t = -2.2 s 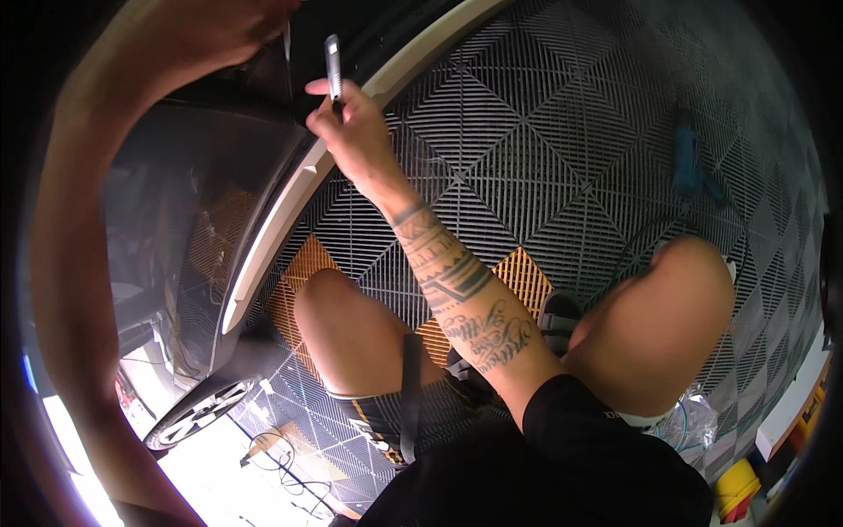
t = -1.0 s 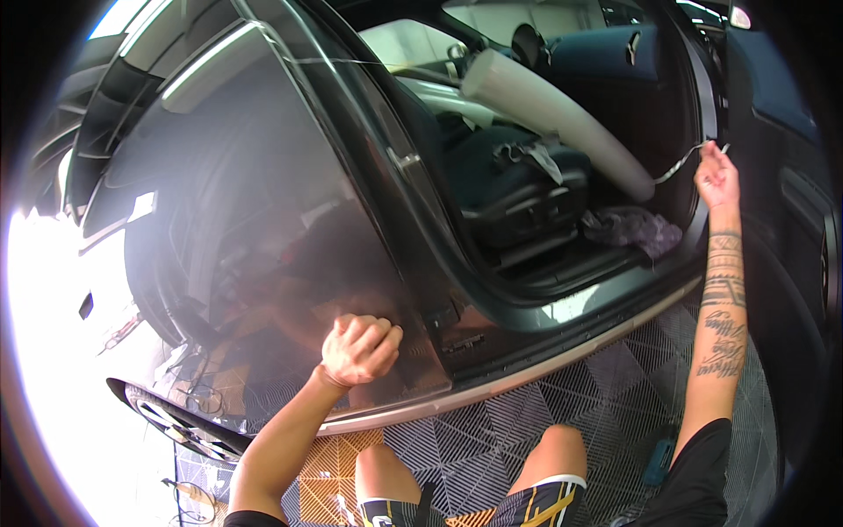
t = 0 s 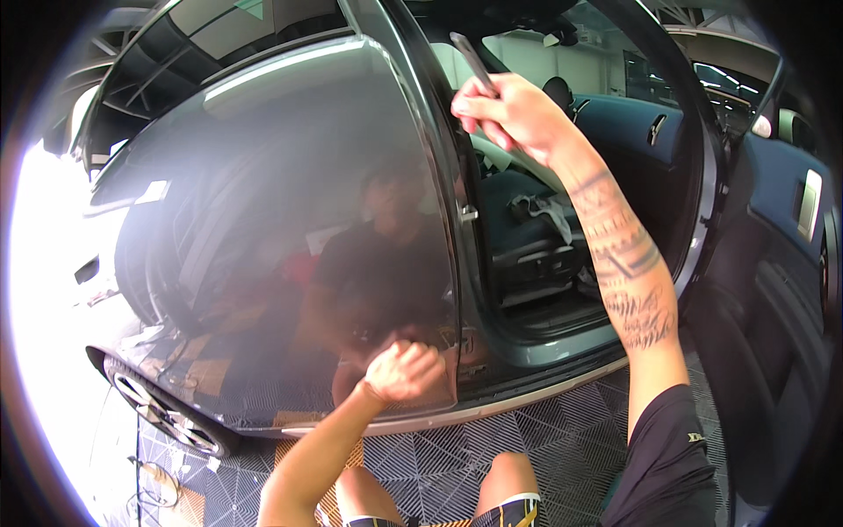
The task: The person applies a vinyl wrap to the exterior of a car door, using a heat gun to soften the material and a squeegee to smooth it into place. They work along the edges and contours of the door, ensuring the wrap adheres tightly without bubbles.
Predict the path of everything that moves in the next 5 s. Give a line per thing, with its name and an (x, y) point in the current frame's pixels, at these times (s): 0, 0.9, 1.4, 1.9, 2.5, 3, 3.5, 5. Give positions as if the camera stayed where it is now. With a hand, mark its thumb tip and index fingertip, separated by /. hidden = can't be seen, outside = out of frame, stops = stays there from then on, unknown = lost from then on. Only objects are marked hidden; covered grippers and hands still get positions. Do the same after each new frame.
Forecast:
slim silver utility knife: (473, 62) hidden (606, 87) (514, 156) (463, 117) (461, 136) hidden hidden
thin strip of trimmed film: (419, 90) (636, 91) (594, 106) (366, 474) hidden outside hidden hidden
gray rear car door: (290, 231) (339, 82) stops
left hand: (427, 370)/(433, 361) (458, 109)/(484, 114) (598, 109)/(597, 104) outside unknown
right hand: (457, 106)/(460, 114) (767, 72)/(767, 85) (602, 102)/(593, 106) (527, 155)/(515, 158) (467, 123)/(446, 126) (466, 122)/(456, 155) (310, 483)/(321, 486) (468, 464)/(472, 457)

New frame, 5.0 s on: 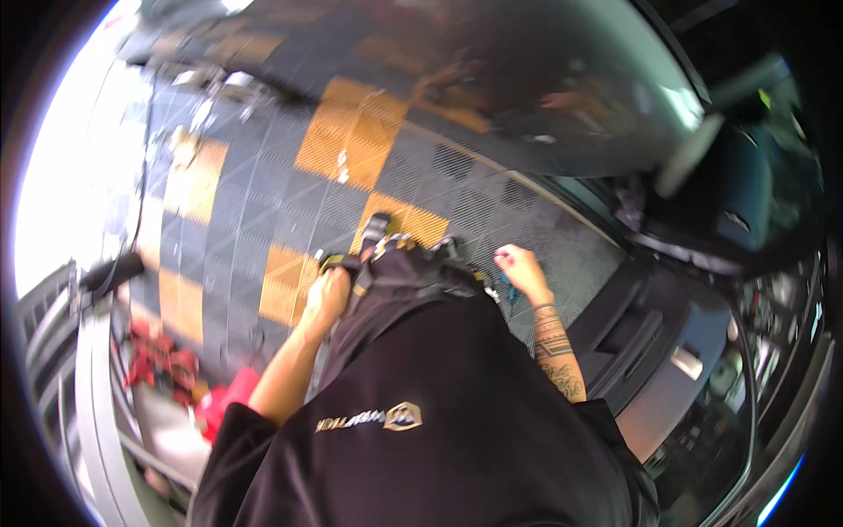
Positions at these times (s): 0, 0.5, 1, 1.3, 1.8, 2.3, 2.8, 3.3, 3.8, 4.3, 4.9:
red squeegee with blue felt edge: hidden hidden (374, 266) (501, 258) (587, 146) (599, 131) hidden hidden hidden hidden (534, 301)
clear wrap film sheet: (501, 86) (501, 86) (501, 86) (501, 86) (510, 72) (510, 62) (512, 55) (527, 54) (557, 73) (547, 58) (538, 69)
left hand: (342, 284)/(339, 284) (342, 255)/(334, 260) (423, 281)/(412, 285) (631, 267)/(620, 260) (658, 145)/(653, 143) (651, 133)/(651, 133) (657, 140)/(658, 129) (654, 146)/(654, 123) (670, 152)/(680, 134) (676, 136)/(684, 118) (682, 114)/(690, 106)
right hand: (497, 258)/(498, 252) (518, 246)/(515, 245) (564, 239)/(563, 242) (610, 278)/(615, 224) (639, 168)/(643, 163) (642, 158)/(648, 159) (642, 148)/(638, 146) (653, 152)/(647, 152) (660, 157)/(652, 162) (666, 146)/(660, 152) (638, 342)/(642, 326)

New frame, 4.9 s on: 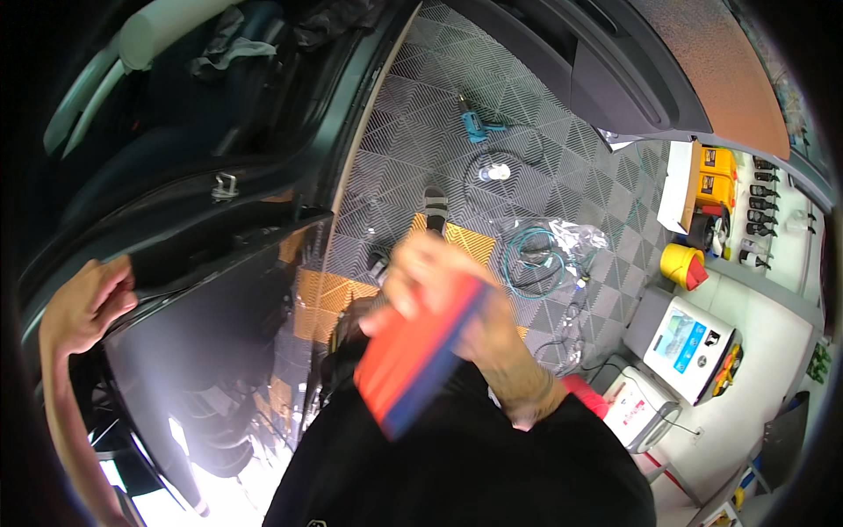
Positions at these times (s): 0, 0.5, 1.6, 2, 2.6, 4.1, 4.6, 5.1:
teal Makita heat gun: (474, 125) (474, 125) (448, 107) (447, 265) (203, 442) (414, 255) (409, 271) (386, 273)
red squeegee with blue felt edge: (419, 353) (561, 315) stops
clear wrap film sheet: (211, 336) (266, 336) (204, 378) (191, 348) (200, 346) (208, 328) (200, 324) (197, 336)
left hand: (129, 297)/(114, 294) (211, 331)/(205, 329) (153, 323)/(146, 322) (153, 282)/(141, 283) (155, 269)/(150, 258) (162, 282)/(155, 271) (161, 276)/(155, 263) (148, 281)/(139, 274)
right hand: (444, 332)/(417, 301) (501, 148)/(494, 139) (470, 125)/(470, 137) (531, 314)/(471, 280) outside/(280, 428) (433, 273)/(442, 257) (410, 294)/(418, 292) (437, 418)/(429, 285)

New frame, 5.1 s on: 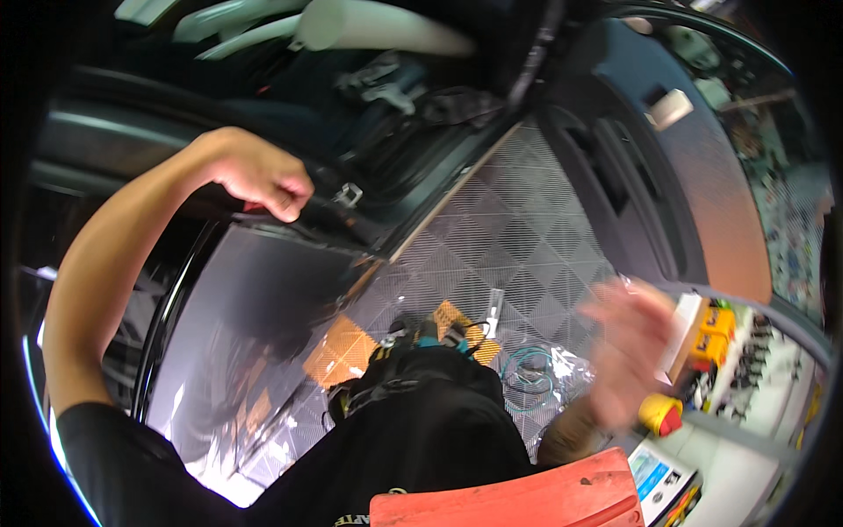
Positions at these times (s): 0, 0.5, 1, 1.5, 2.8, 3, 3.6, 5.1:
red squeegee with blue felt edge: (507, 497) (461, 270) (360, 293) (311, 324) (291, 236) (295, 240) (276, 225) (263, 245)
clear wrap film sheet: (270, 303) (253, 298) (235, 304) (229, 303) (239, 298) (238, 300) (235, 308) (240, 311)
right hand: (577, 355)/(580, 301) (464, 277)/(445, 242) (361, 297)/(342, 267) (307, 336)/(283, 310) (315, 251)/(292, 229) (307, 251)/(282, 228) (290, 246)/(263, 229) (285, 258)/(261, 237)

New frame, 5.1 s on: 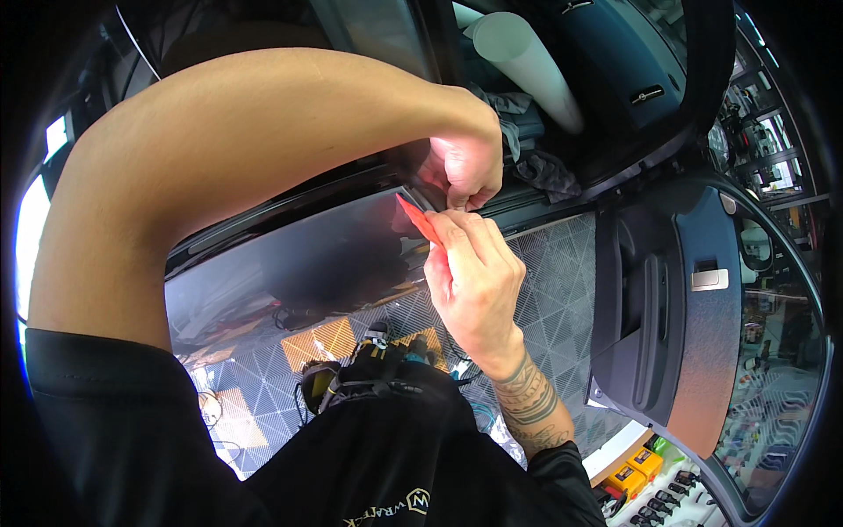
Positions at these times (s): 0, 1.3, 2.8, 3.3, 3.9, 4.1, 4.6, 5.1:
red squeegee with blue felt edge: (421, 221) (421, 246) (522, 244) (453, 235) (449, 216) (448, 218) outside outside
clear wrap film sheet: (323, 257) (323, 252) (359, 271) (364, 282) (367, 295) (357, 292) (362, 312) (366, 315)
left hand: (454, 220)/(440, 204) (451, 212)/(443, 204) (445, 207)/(435, 187) (442, 211)/(435, 189) (460, 252)/(456, 230) (453, 237)/(447, 222) (446, 239)/(437, 226) (452, 254)/(434, 232)
right hand: (435, 249)/(434, 216) (416, 269)/(417, 192) (519, 232)/(513, 211) (452, 255)/(454, 258) (451, 237)/(451, 228) (457, 236)/(456, 229) (564, 502)/(577, 486) (542, 353)/(532, 340)

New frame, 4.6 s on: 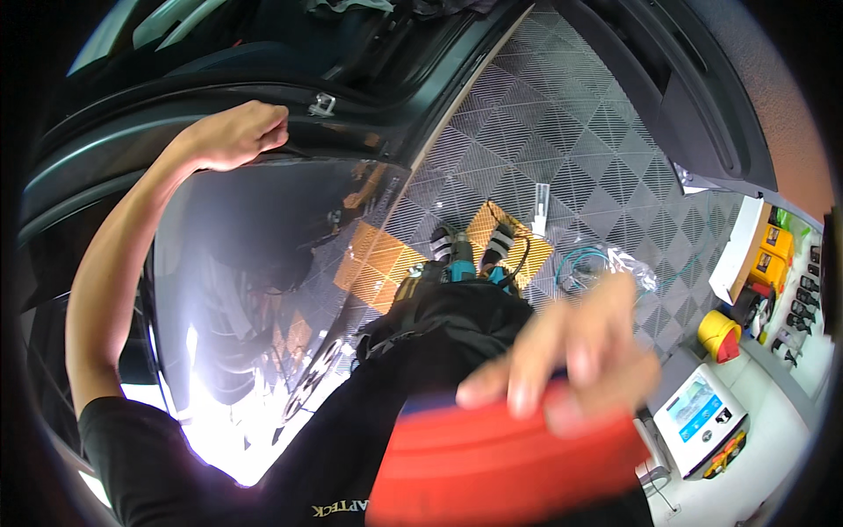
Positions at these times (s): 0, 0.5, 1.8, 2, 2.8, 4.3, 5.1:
teal Makita heat gun: (461, 263) (461, 263) (461, 263) (461, 263) (492, 254) (475, 153) (459, 254)
red squeegee with blue felt edge: (507, 455) (467, 499) stops
left hand: (282, 137)/(264, 137) (293, 142)/(273, 141) (316, 145)/(299, 138) (319, 149)/(297, 142) (318, 146)/(295, 143) (322, 134)/(318, 129) (319, 135)/(309, 130)
right hand: (551, 406)/(564, 366) (394, 151)/(371, 147) (313, 138)/(313, 136) (341, 132)/(341, 131) (504, 271)/(517, 261) (560, 211)/(461, 246) (454, 279)/(456, 278)

